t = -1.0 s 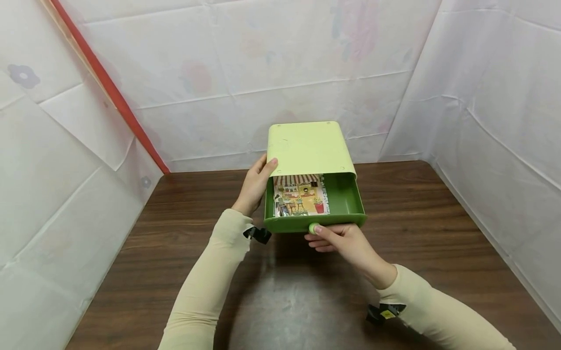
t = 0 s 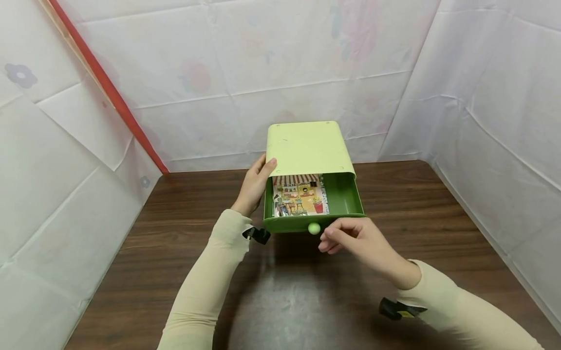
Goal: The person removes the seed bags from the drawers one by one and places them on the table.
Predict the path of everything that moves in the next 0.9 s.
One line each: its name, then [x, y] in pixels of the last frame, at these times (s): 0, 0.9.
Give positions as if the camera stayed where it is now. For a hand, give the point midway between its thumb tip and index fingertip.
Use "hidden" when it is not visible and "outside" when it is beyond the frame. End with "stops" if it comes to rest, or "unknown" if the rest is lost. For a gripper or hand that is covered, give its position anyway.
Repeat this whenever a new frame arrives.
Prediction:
right hand: [317, 237] [310, 181]

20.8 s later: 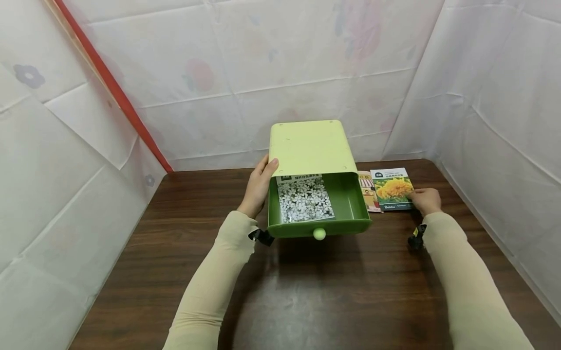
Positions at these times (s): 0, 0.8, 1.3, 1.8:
right hand: [404, 195] [407, 198] [398, 163] [378, 140]

